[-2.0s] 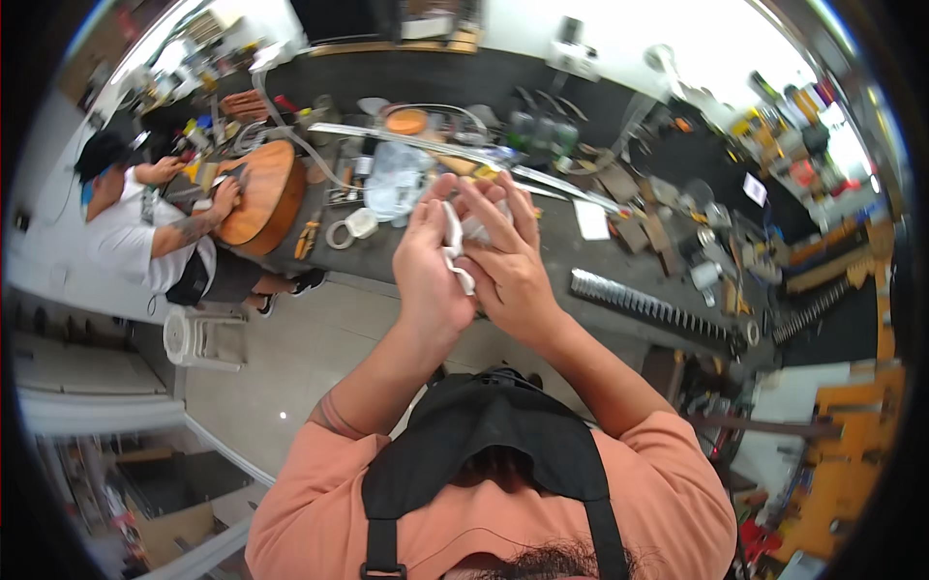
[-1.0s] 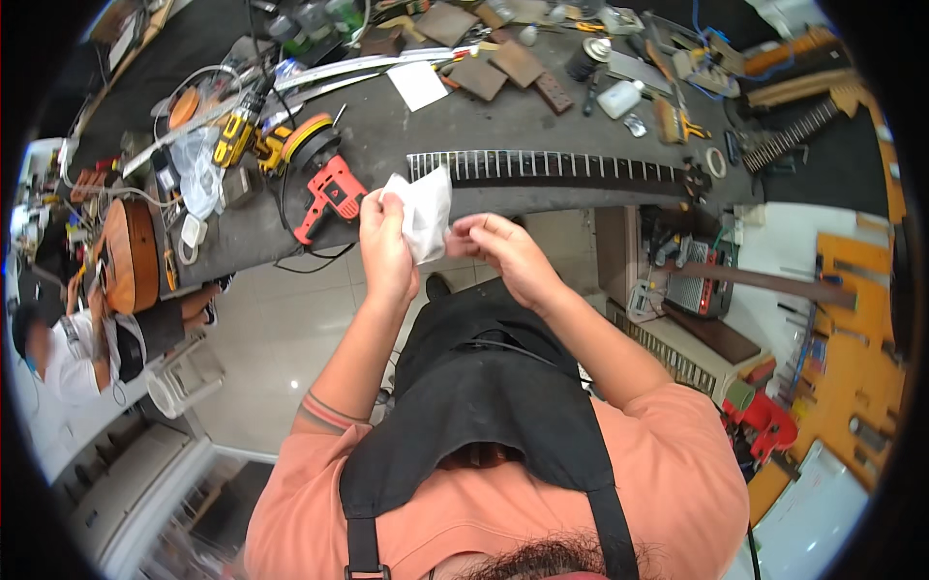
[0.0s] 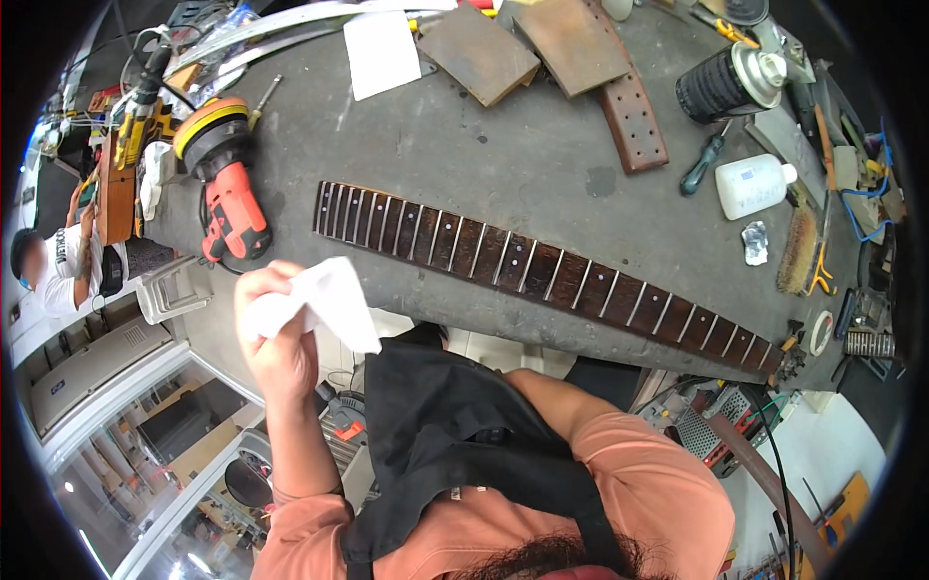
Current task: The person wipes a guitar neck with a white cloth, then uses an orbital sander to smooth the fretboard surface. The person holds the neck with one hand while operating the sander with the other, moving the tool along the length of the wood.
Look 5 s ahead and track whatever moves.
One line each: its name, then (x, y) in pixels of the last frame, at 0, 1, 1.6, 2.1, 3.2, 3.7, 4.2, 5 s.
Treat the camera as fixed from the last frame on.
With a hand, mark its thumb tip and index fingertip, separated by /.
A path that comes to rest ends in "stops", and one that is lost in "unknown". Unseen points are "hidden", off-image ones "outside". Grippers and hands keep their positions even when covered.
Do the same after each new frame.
white cloth: (322, 300) (399, 371) (387, 403) (387, 394) (410, 421) (429, 360) (418, 217) (325, 221)
left hand: (298, 306)/(282, 289) (337, 347)/(367, 323) (370, 386)/(361, 372) (328, 389)/(337, 395) (378, 412)/(373, 416) (410, 353)/(422, 323) (423, 265)/(446, 232) (318, 243)/(315, 205)
right hand: (490, 370)/(494, 356) (407, 380)/(405, 343) (384, 409)/(358, 378) (435, 350)/(395, 373) (432, 406)/(400, 400) (474, 358)/(441, 372) (493, 349)/(473, 354) (484, 352)/(465, 356)

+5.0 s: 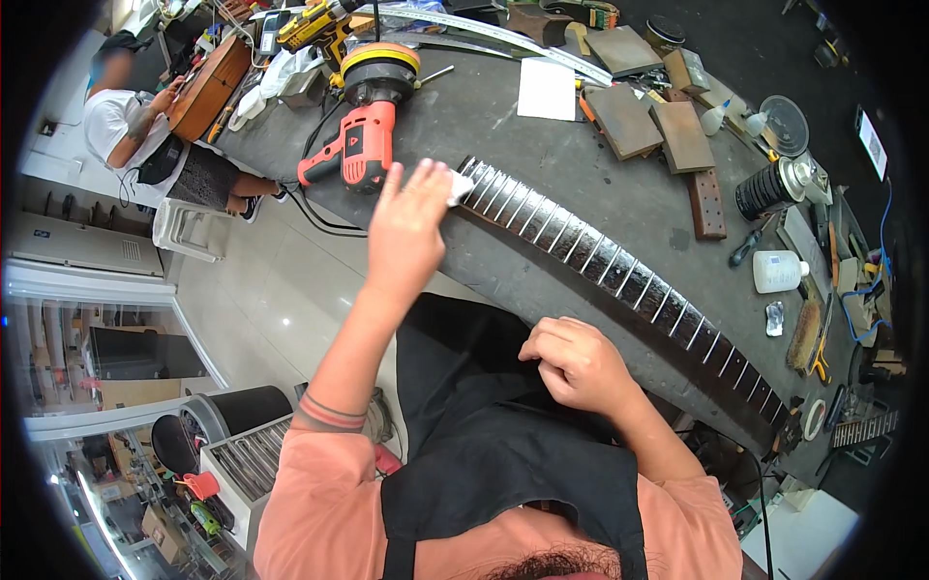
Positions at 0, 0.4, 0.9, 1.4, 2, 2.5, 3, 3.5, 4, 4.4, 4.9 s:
white cloth: (451, 187) (569, 219) (595, 254) (478, 184) (683, 289) (773, 394) (772, 412) (757, 442) (766, 400) (752, 368) (721, 347)
left hand: (432, 205)/(452, 168) (528, 247)/(568, 226) (569, 254)/(595, 218) (450, 209)/(489, 184) (663, 321)/(696, 306) (742, 410)/(770, 410) (759, 409)/(776, 409) (734, 456)/(753, 452) (735, 410)/(758, 411) (714, 384)/(748, 384) (694, 383)/(724, 375)
right hand: (547, 360)/(533, 356) (542, 358)/(534, 356) (539, 362)/(536, 365) (535, 358)/(533, 359) (601, 454)/(591, 466) (815, 418)/(821, 407) (811, 414)/(816, 404) (810, 412)/(815, 406) (811, 413)/(815, 406) (817, 422)/(820, 407) (816, 421)/(820, 408)

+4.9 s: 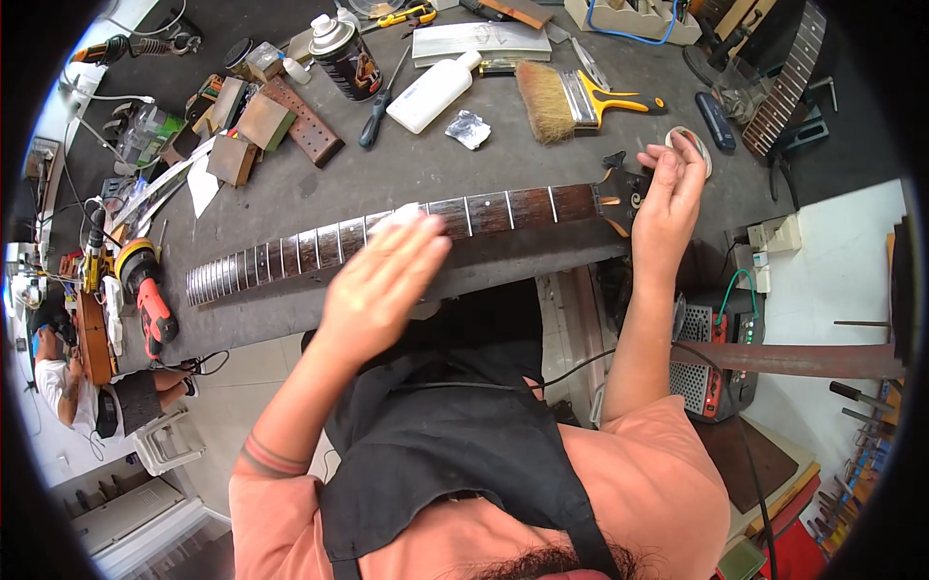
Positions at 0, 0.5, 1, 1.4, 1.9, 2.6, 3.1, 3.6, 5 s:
white cloth: (401, 220) (488, 190) (469, 198) (420, 219) (433, 218) (246, 272) (302, 252) (313, 227) (205, 286)
left hand: (413, 273)/(438, 235) (498, 246)/(516, 219) (467, 259)/(484, 228) (446, 271)/(458, 241) (441, 276)/(451, 245) (248, 302)/(249, 276) (302, 293)/(306, 263) (321, 278)/(325, 245) (208, 309)/(208, 281)
right hand: (667, 152)/(669, 136) (667, 150)/(668, 135) (669, 149)/(674, 132) (559, 199)/(569, 167) (556, 206)/(570, 171) (566, 206)/(574, 172) (571, 204)/(576, 168) (561, 195)/(572, 155) (583, 189)/(598, 153)

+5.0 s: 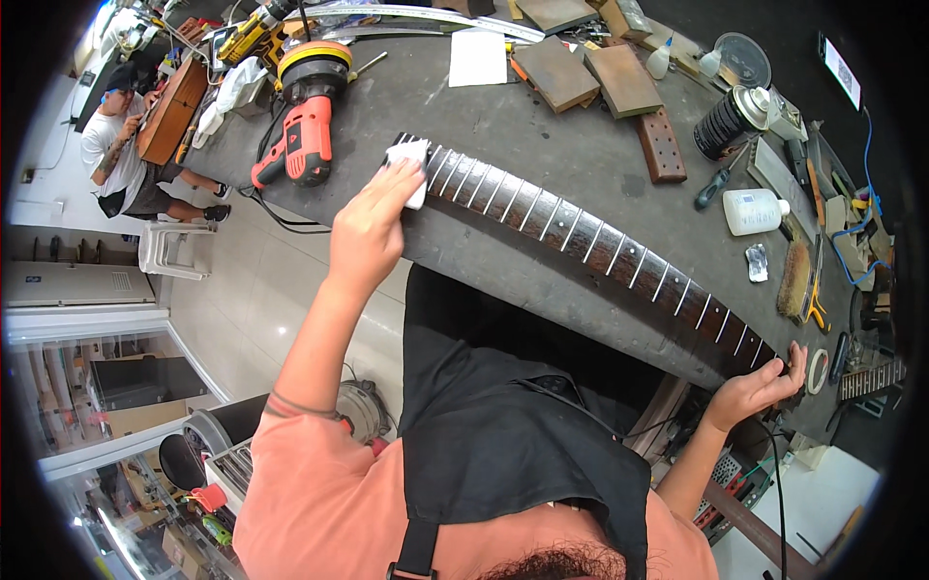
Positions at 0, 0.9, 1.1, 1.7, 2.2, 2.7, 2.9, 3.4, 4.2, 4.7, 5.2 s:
white cloth: (409, 165) (465, 336) (471, 328) (390, 193) (407, 145) (393, 158) (394, 141) (585, 254) (639, 299) (731, 323) (743, 353)
left hand: (391, 191)/(420, 164) (447, 304)/(461, 292) (447, 322)/(454, 305) (392, 185)/(394, 175) (408, 137)/(397, 139) (394, 149)/(384, 154) (398, 131)/(387, 135) (596, 250)/(590, 236) (643, 289)/(635, 288) (730, 320)/(730, 312) (744, 350)/(746, 342)
right hand: (781, 362)/(801, 346) (484, 325)/(486, 297) (499, 313)/(491, 307) (535, 310)/(514, 302) (552, 295)/(540, 267) (549, 293)/(541, 263) (541, 293)/(532, 264) (711, 360)/(727, 355) (753, 371)/(773, 363) (752, 374)/(774, 365) (757, 392)/(777, 388)

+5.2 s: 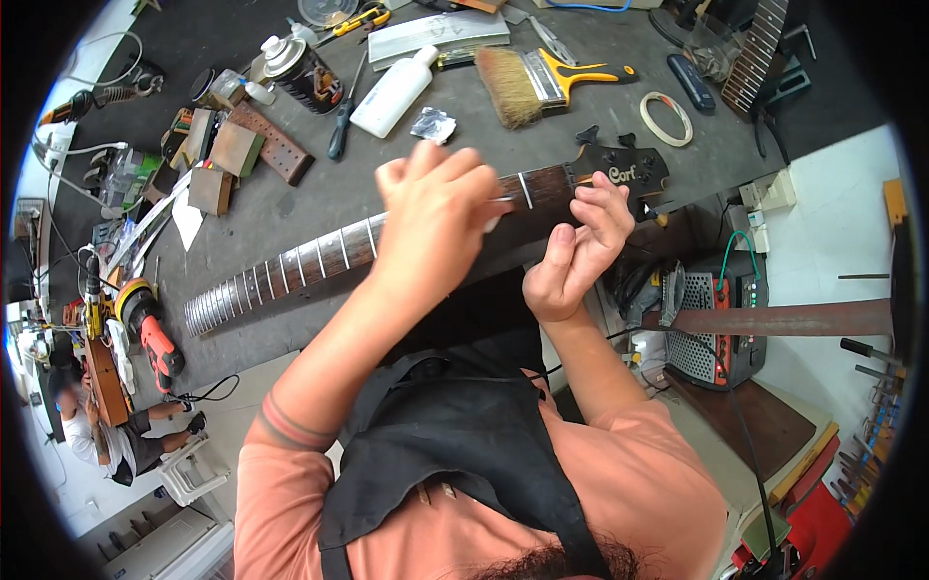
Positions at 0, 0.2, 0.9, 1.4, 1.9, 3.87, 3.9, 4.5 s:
white cloth: (495, 212) (531, 171) (556, 186) (569, 212) (560, 198) (415, 226) (402, 236) (204, 433)
left hand: (499, 207)/(480, 203) (534, 168)/(519, 166) (543, 173)/(534, 172) (560, 204)/(552, 205) (550, 183)/(542, 183) (387, 225)/(377, 229) (393, 226)/(381, 232) (189, 421)/(188, 416)
right hand: (562, 226)/(575, 200) (563, 232)/(576, 214) (576, 221)/(597, 208) (581, 227)/(605, 207) (582, 227)/(612, 202) (511, 269)/(531, 246) (504, 273)/(521, 251) (241, 424)/(208, 403)

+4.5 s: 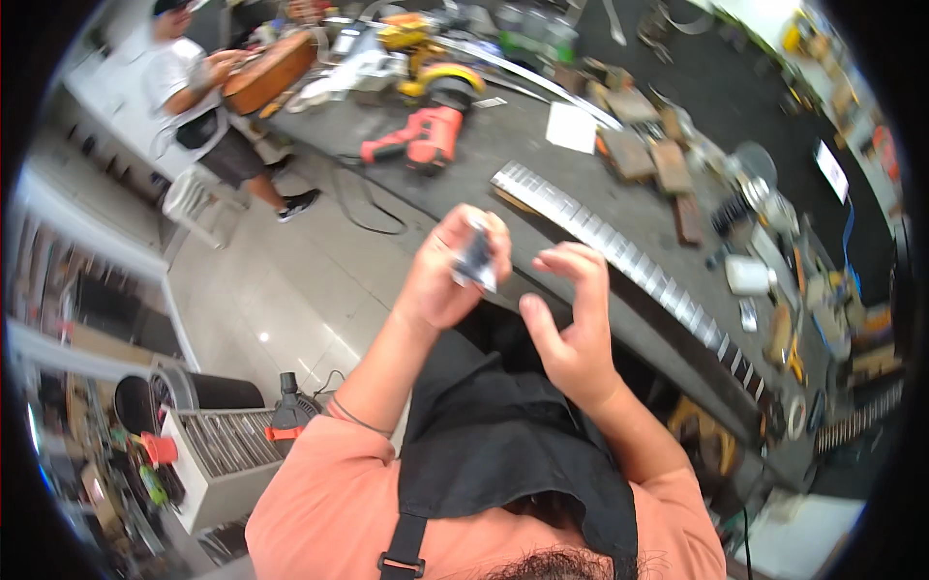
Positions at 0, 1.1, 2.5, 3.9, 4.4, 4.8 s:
white cloth: (473, 255) (556, 277) hidden hidden hidden hidden
dark wooden guitar neck: (646, 275) (646, 275) (646, 275) (619, 281) (619, 272) (616, 274)
orange orbital sander with yellow pad: (434, 123) (434, 123) (434, 123) (357, 203) (372, 197) (366, 208)
left hand: (475, 229)/(488, 227) (547, 273)/(540, 263) (229, 274)/(236, 268) (358, 253)/(363, 231) (363, 253)/(367, 222) (371, 254)/(366, 241)
right hand: (527, 303)/(547, 260) (554, 287)/(553, 271) (504, 309)/(473, 300) (608, 292)/(613, 240) (625, 289)/(603, 224) (617, 292)/(595, 229)

